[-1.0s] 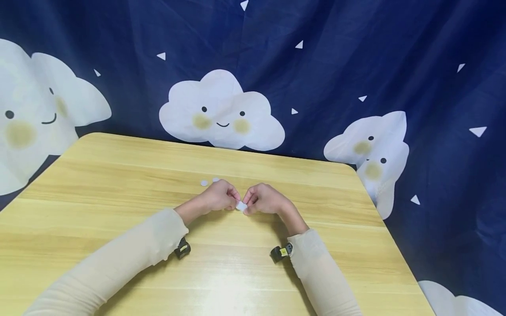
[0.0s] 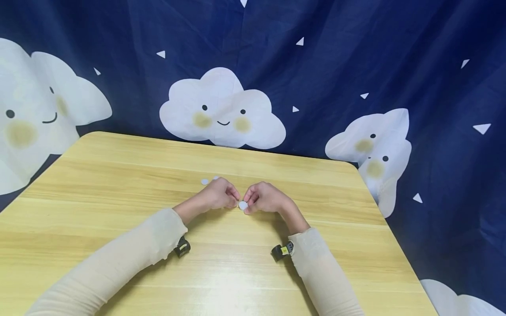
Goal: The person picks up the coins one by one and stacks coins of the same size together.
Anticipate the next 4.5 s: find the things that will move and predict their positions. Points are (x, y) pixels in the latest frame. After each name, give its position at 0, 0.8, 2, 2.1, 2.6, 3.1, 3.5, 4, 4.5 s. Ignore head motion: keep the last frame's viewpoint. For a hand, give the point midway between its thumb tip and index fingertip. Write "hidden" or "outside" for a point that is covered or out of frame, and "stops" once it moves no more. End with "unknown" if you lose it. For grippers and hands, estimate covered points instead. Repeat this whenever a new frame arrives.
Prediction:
left hand: (235, 205) (238, 209) (238, 209) (238, 210) (238, 210) (231, 197) (219, 182) (205, 175) (203, 180)

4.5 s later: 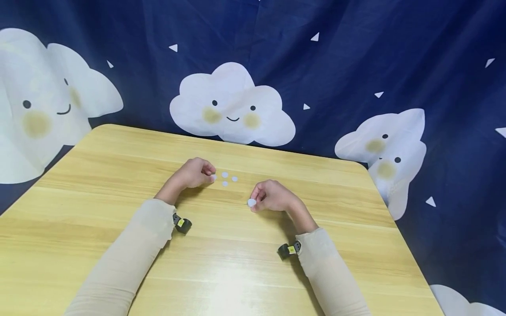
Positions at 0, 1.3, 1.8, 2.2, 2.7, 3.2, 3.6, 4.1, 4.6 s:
medium silver coin: (213, 177) (228, 198) (232, 202) (230, 202) stops
left hand: (212, 176) (224, 199) (228, 203) (226, 203) stops

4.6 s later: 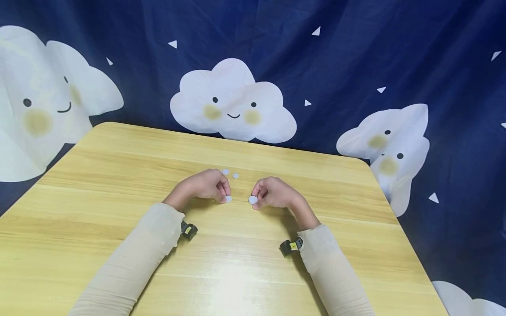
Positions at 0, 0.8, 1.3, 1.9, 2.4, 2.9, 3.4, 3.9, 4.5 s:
right hand: (253, 204) (253, 204) (253, 192) (231, 172) (225, 170) (224, 173) (227, 169) (229, 165) (235, 170)

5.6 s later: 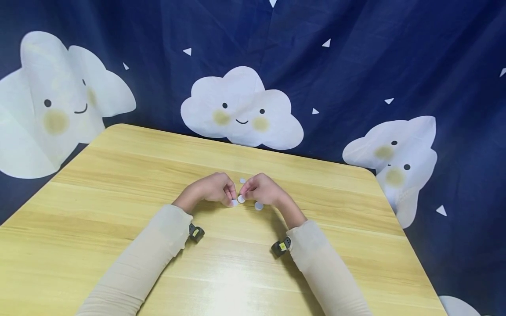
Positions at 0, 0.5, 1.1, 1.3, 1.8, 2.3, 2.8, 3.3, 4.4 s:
left hand: (230, 203) (230, 203) (230, 204) (230, 203) (230, 203) (228, 203) (227, 203) (227, 203) (229, 186)
right hand: (241, 196) (241, 200) (238, 201) (237, 201) (238, 202) stops

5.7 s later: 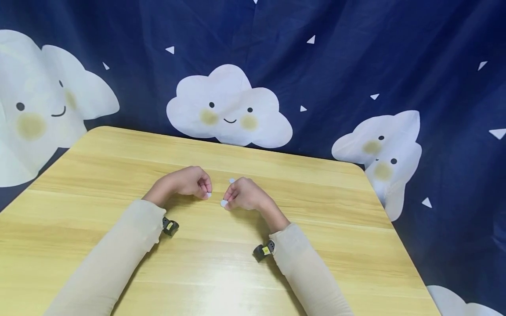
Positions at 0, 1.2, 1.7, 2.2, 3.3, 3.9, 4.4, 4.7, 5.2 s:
small silver coin: (232, 181) (232, 181) (232, 181) (232, 181) (231, 181) (229, 182) (224, 184) (219, 188) (210, 196)
right hand: (224, 206) (223, 206) (224, 205) (234, 190) (230, 181) (229, 182) (224, 184) (219, 187) (209, 195)

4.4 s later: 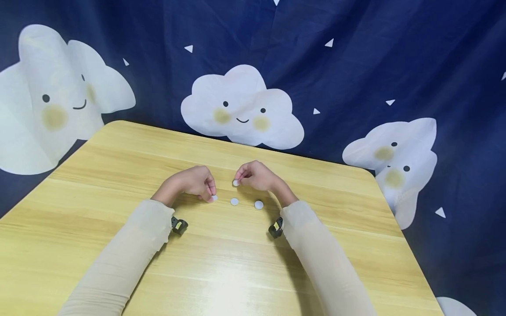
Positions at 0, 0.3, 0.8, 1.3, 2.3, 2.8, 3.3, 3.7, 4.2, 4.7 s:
small silver coin: (236, 183) (231, 186) (222, 194) (217, 197) stops
right hand: (235, 183) (230, 185) (221, 193) (216, 196) stops

